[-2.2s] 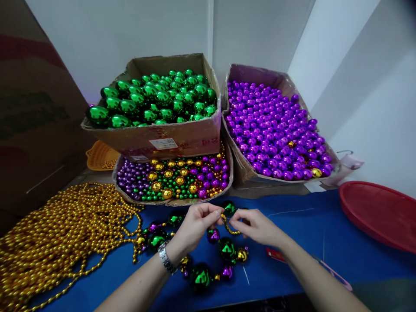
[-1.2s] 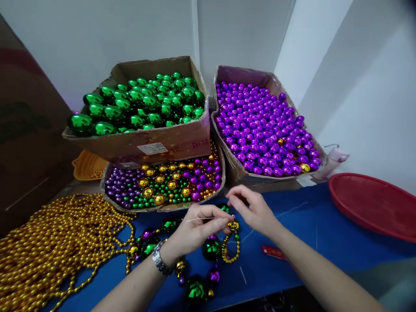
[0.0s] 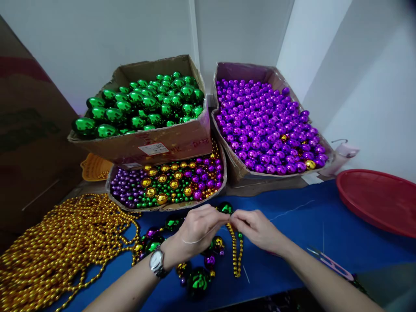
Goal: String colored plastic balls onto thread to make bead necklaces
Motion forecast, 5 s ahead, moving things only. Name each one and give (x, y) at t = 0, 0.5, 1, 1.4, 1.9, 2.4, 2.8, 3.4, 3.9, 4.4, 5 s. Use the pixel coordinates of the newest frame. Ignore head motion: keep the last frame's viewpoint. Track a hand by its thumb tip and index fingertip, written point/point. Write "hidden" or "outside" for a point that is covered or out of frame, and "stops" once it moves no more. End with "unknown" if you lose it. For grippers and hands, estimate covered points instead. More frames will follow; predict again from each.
green, purple and gold ball necklace: (205, 256) (207, 251) (207, 251) (203, 246) (207, 247) (205, 248) (207, 249) (207, 235) (210, 240) (208, 244) (211, 241)
left hand: (224, 224)/(233, 220) (229, 222)/(234, 221) (221, 223)/(229, 216) (198, 214)/(201, 227) (206, 204)/(211, 216) (204, 211)/(206, 226) (216, 193)/(220, 204) (197, 132)/(209, 167) (215, 191)/(212, 209) (229, 223)/(234, 231) (226, 203)/(229, 215)
right hand: (235, 219)/(232, 229) (239, 218)/(232, 217) (230, 223)/(230, 233) (248, 219)/(245, 228) (261, 190)/(262, 198) (254, 203)/(252, 212) (238, 212)/(235, 216) (260, 132)/(272, 174) (243, 199)/(259, 205) (239, 216)/(236, 207) (241, 215)/(235, 214)

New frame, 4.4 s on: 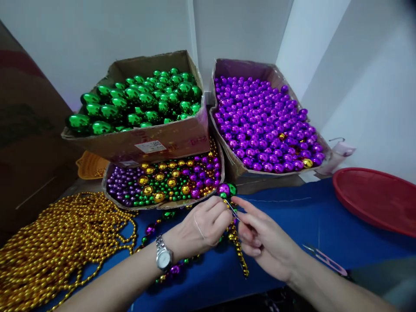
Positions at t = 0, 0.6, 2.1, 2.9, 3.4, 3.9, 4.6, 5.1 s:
left hand: (225, 221)/(231, 229) (223, 201)/(225, 213) (216, 215)/(216, 232) (215, 221)/(218, 233) (216, 230)/(220, 227) (207, 233)/(219, 235) (200, 227)/(199, 242) (182, 212)/(183, 226)
right hand: (236, 215)/(233, 205) (238, 214)/(232, 213) (249, 190)/(245, 184) (237, 213)/(233, 217) (226, 218)/(225, 223) (224, 221)/(220, 223) (237, 219)/(236, 226) (251, 207)/(251, 216)

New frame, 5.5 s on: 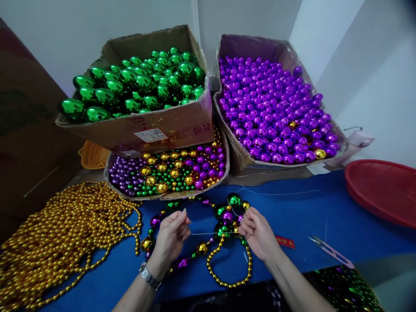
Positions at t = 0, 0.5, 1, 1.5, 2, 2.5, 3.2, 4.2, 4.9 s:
green, purple and gold ball necklace: (207, 243) (210, 244) (212, 240) (210, 241) (209, 241) (213, 239) (216, 241) (223, 243) (235, 233)
pink thread snips: (333, 252) (333, 252) (333, 252) (333, 252) (333, 252) (333, 252) (333, 252) hidden (335, 242)
left hand: (186, 209)/(188, 221) (235, 226)/(236, 229) (222, 207)/(225, 222) (223, 208)/(227, 222) (219, 210)/(223, 218) (204, 204)/(202, 216) (223, 224)/(224, 236) (239, 224)/(242, 209) (241, 210)/(237, 195)
right hand: (249, 208)/(251, 221) (232, 214)/(228, 215) (230, 219)/(222, 211) (224, 226)/(218, 220) (236, 222)/(236, 227) (272, 203)/(268, 209) (248, 223)/(244, 216) (255, 156)/(248, 167) (330, 245)/(324, 239)

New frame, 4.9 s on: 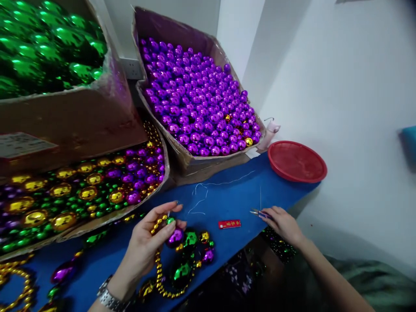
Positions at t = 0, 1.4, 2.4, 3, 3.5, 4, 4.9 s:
green, purple and gold ball necklace: (172, 253) (165, 274) (168, 258) (162, 279) (158, 282) (156, 283) (157, 275)
pink thread snips: (263, 215) hidden (247, 215) stops
red lighter: (229, 224) (229, 224) (229, 224) (205, 222) (184, 228) (181, 227) (198, 266)
left hand: (177, 222)/(174, 206) (176, 251)/(182, 212) (167, 239)/(170, 205) (167, 251)/(174, 210) (169, 254)/(174, 211) (170, 254)/(174, 210) (175, 216)/(173, 197)
right hand: (262, 217)/(259, 214) (186, 234)/(178, 236) (243, 207)/(244, 205) (208, 225)/(200, 226) (183, 233)/(182, 233) (180, 227)/(181, 231) (187, 262)/(186, 247)

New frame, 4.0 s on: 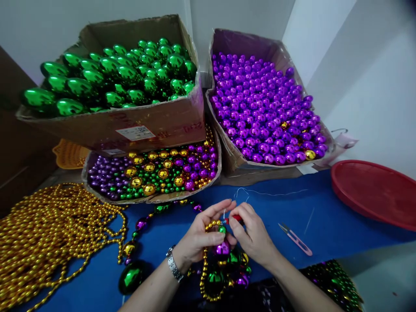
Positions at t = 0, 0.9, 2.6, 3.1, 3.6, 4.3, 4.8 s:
red lighter: (236, 220) (250, 260) hidden (305, 247) (275, 225) stops
long white thread: (268, 193) (268, 193) hidden hidden (268, 224) (278, 231) (273, 198)
left hand: (227, 239)/(230, 202) (234, 208)/(230, 191) unknown
right hand: (232, 220)/(231, 224) (235, 253)/(234, 240) unknown

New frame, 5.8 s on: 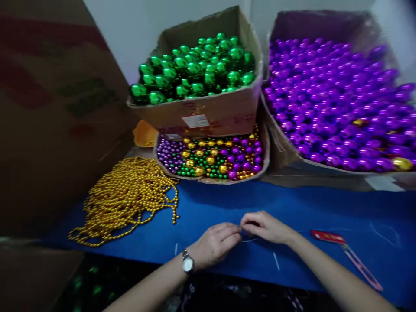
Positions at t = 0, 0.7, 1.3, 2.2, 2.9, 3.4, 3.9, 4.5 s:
long white thread: (306, 231) (291, 234) (292, 230) (269, 235) (269, 232) (286, 235) (291, 236) (356, 225)
small gold bead strand: hidden (165, 211) (165, 215) (156, 225) (155, 226) (159, 216) (176, 229) (179, 224)
left hand: (232, 243)/(243, 240) (178, 197)/(176, 196) (214, 205)/(213, 212) (212, 208)/(207, 206) (211, 207)/(206, 205) (231, 205)/(235, 209) (269, 207)/(267, 213) (266, 216)/(260, 221)
right hand: (243, 227)/(240, 231) (234, 228)/(231, 230) (229, 225)/(223, 223) (216, 210)/(211, 211) (213, 209)/(211, 209) (248, 192)/(249, 192) unknown

